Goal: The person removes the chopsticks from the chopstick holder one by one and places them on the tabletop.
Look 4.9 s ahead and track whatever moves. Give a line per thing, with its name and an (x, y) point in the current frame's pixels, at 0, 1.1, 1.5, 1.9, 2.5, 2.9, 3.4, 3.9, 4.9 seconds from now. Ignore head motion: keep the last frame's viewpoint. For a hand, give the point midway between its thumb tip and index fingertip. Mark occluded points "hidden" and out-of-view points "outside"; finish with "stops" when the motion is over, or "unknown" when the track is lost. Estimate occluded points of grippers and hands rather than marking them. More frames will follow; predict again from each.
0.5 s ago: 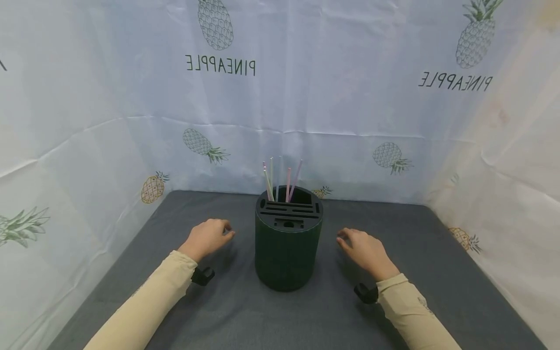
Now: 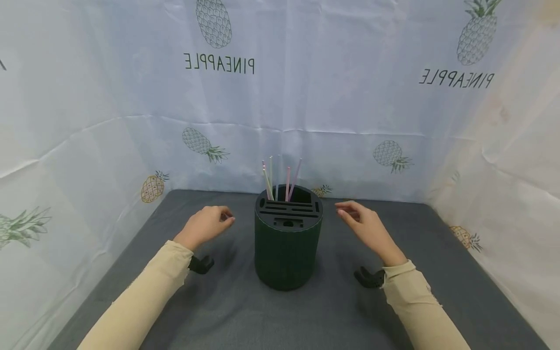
pink chopstick: (265, 181) (265, 181) (265, 181) (265, 181) (266, 180) (267, 180) (261, 161) (208, 133) (220, 259)
left hand: (232, 222) (263, 182) (264, 185) (265, 186) (266, 187) (266, 184) (258, 141) (196, 93) (223, 230)
right hand: (337, 210) (315, 198) stops

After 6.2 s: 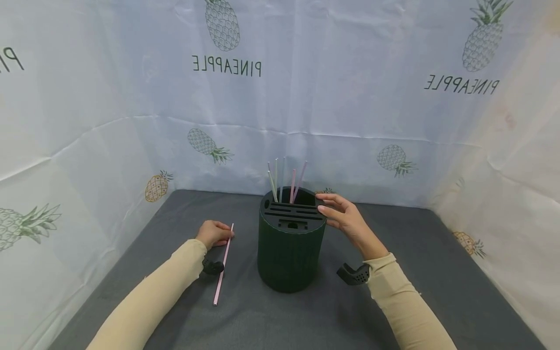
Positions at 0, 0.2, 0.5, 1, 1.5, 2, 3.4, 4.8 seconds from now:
pale green chopstick: (272, 187) (272, 187) (272, 187) (272, 187) (273, 187) (238, 134) (209, 262) (208, 266)
left hand: (230, 235) (231, 218) (240, 177) (269, 187) (274, 190) (220, 103) (213, 235) (234, 177)

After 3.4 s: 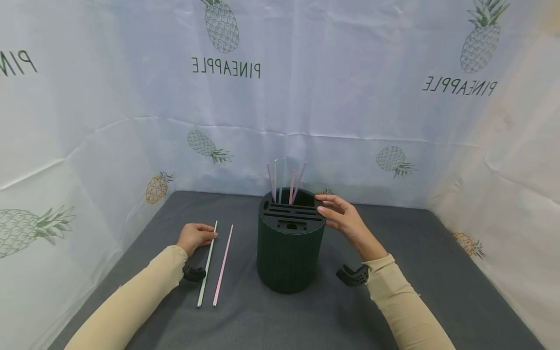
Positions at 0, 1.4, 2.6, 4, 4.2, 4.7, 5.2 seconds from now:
purple chopstick: (271, 183) (271, 183) (272, 183) (188, 246) (190, 257) (194, 266) (195, 270)
left hand: (213, 236) (233, 179) (270, 176) (194, 207) (196, 219) (202, 233) (205, 239)

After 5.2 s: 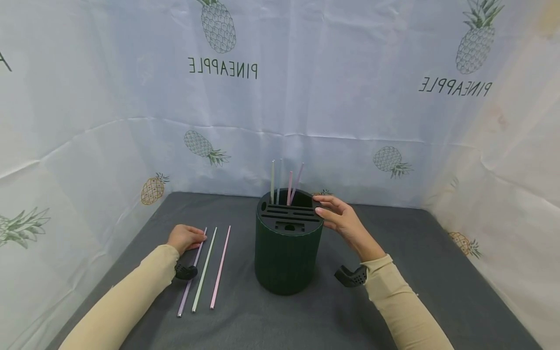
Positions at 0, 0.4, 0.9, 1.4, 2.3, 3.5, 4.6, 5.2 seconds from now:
pink chopstick: (290, 189) (290, 189) (290, 189) (290, 189) (290, 190) (202, 158) (179, 269) (180, 275)
left hand: (202, 240) (202, 243) (208, 220) (258, 172) (293, 188) (185, 112) (190, 234) (192, 243)

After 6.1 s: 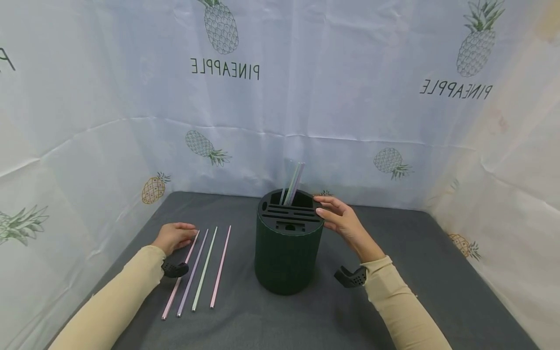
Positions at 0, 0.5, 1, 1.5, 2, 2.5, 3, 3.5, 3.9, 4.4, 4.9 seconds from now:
light blue chopstick: (284, 186) (284, 186) (284, 186) (285, 185) (280, 178) (239, 127) (182, 171) (166, 233) (170, 259) (171, 272) (172, 274)
left hand: (194, 232) (227, 168) (284, 161) (288, 177) (282, 161) (222, 83) (172, 134) (168, 198) (179, 226) (184, 242) (186, 245)

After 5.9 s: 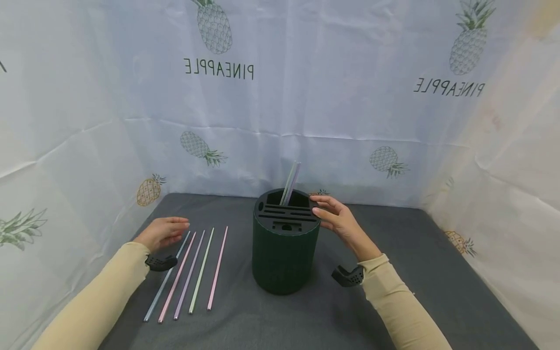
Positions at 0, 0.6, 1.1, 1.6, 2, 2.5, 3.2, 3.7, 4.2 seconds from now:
pale green chopstick: (288, 184) (288, 184) (288, 184) (288, 184) (287, 184) (277, 171) (193, 173) (157, 249) (159, 273)
left hand: (187, 226) (240, 160) (283, 163) (289, 175) (290, 177) (276, 145) (181, 132) (164, 213) (171, 240)

